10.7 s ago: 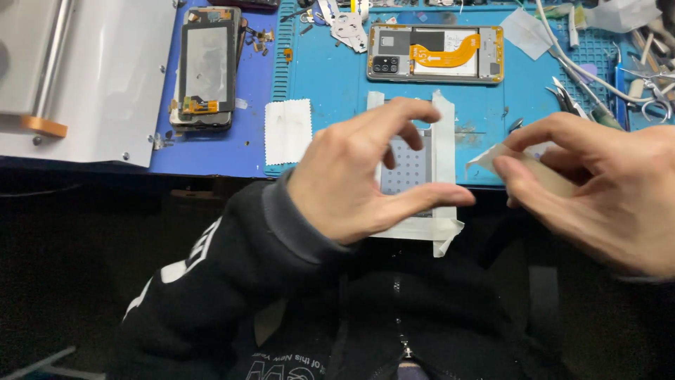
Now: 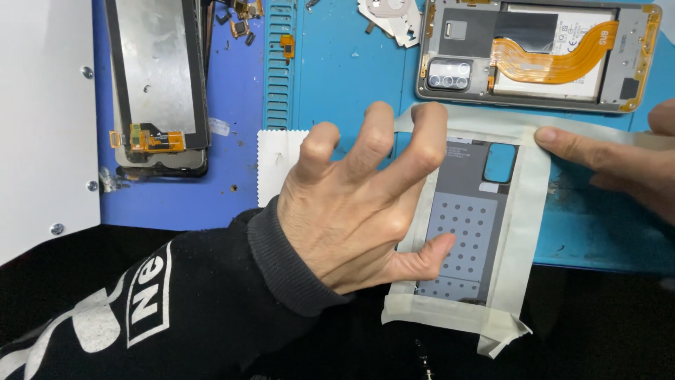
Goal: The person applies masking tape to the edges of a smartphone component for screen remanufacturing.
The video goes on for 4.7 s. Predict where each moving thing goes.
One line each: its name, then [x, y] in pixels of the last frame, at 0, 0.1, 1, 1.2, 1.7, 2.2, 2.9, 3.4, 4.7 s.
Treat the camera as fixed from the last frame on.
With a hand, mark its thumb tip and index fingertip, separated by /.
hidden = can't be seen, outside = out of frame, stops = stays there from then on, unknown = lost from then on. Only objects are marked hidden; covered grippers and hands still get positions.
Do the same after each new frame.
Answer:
gray phone back cover with taped edges: [464, 220] [464, 220] [468, 225] [468, 225] [468, 225] [468, 225] [468, 225] [468, 225] [454, 210]
left hand: [446, 236]/[375, 168] [446, 239]/[377, 170] [460, 230]/[425, 139] [420, 226]/[386, 144] [434, 230]/[406, 151] [428, 233]/[429, 141] [491, 244]/[483, 153] [483, 232]/[432, 172] [565, 91]/[565, 83]

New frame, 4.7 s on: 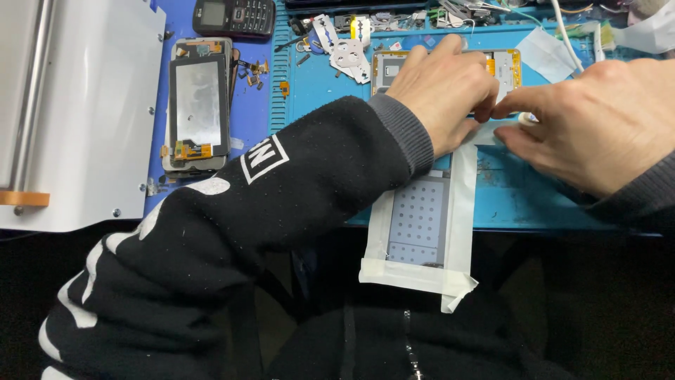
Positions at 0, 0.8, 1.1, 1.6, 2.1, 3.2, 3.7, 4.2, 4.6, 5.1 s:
gray phone back cover with taped edges: [421, 206] [425, 191] [421, 183] [436, 176] [436, 176] [436, 176] [437, 188] [421, 186] [432, 189] [412, 206]
roll of masking tape: [548, 125] [579, 97] [601, 119] [645, 187] [645, 189] hidden hidden hidden hidden hidden
left hand: [477, 124]/[475, 119] [473, 115]/[470, 117] [468, 122]/[469, 119] [461, 113]/[457, 113] [469, 94]/[462, 104] unknown
right hand: [508, 133]/[507, 109] [517, 139]/[499, 112] [537, 162]/[489, 134] [552, 200]/[547, 145] [575, 203]/[571, 149] unknown

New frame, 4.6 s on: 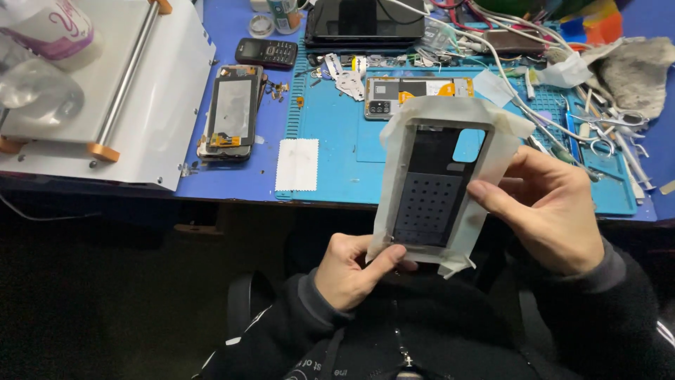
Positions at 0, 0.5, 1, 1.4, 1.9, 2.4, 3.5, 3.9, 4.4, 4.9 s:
gray phone back cover with taped edges: [437, 187] [423, 195] [435, 208] [436, 214] [432, 229] [435, 190] [413, 173] [414, 194] [420, 191] [411, 205]
left hand: [398, 252]/[405, 250] [400, 157]/[387, 128] [425, 153]/[424, 148] [429, 160]/[426, 158] [428, 170]/[429, 160] [395, 195]/[388, 136] [407, 233]/[414, 207] [453, 231]/[456, 209] [438, 227]/[439, 206] [449, 227]/[457, 187]
right hand: [478, 195]/[474, 170] [464, 195]/[468, 178] [468, 163]/[476, 127] [463, 161]/[473, 105] [468, 173]/[469, 137] [501, 161]/[499, 131] [547, 208]/[551, 187] [590, 167]/[593, 161] unknown

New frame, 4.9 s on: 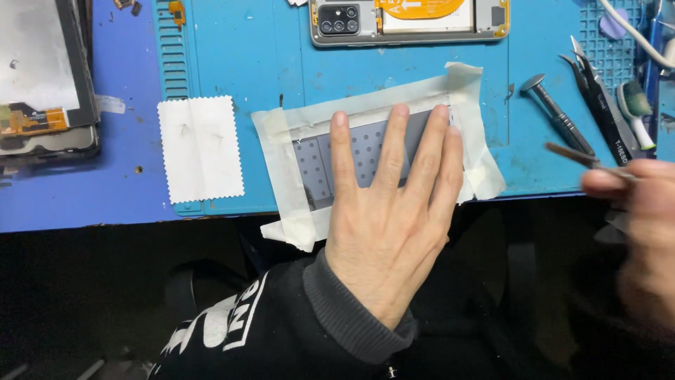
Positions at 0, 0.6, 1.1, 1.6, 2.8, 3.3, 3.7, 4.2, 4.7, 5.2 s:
gray phone back cover with taped edges: [374, 156] [378, 160] [383, 160] [382, 161] [381, 161] [381, 163] [382, 162] [379, 164] [375, 171] [370, 156]
thin metal spatula: [628, 177] [570, 245] [554, 240] [557, 227] [545, 201] [547, 198] [545, 190] [545, 178] [571, 165] [557, 179]
left hand: [436, 194]/[455, 127] [434, 208]/[450, 132] [442, 197]/[442, 168] [445, 203]/[460, 151] [451, 189]/[454, 146] [451, 191]/[453, 149] [453, 192]/[449, 151] [461, 178]/[467, 139] [430, 222]/[429, 193] [417, 232]/[434, 202]
right hand: [631, 190]/[648, 185] [518, 235]/[533, 212] [510, 214]/[527, 195] [503, 198]/[522, 189] [491, 164]/[502, 159] [492, 159]/[506, 154] [498, 158]/[515, 155] [501, 153]/[526, 147] [552, 188]/[577, 166] [540, 166]/[543, 163]

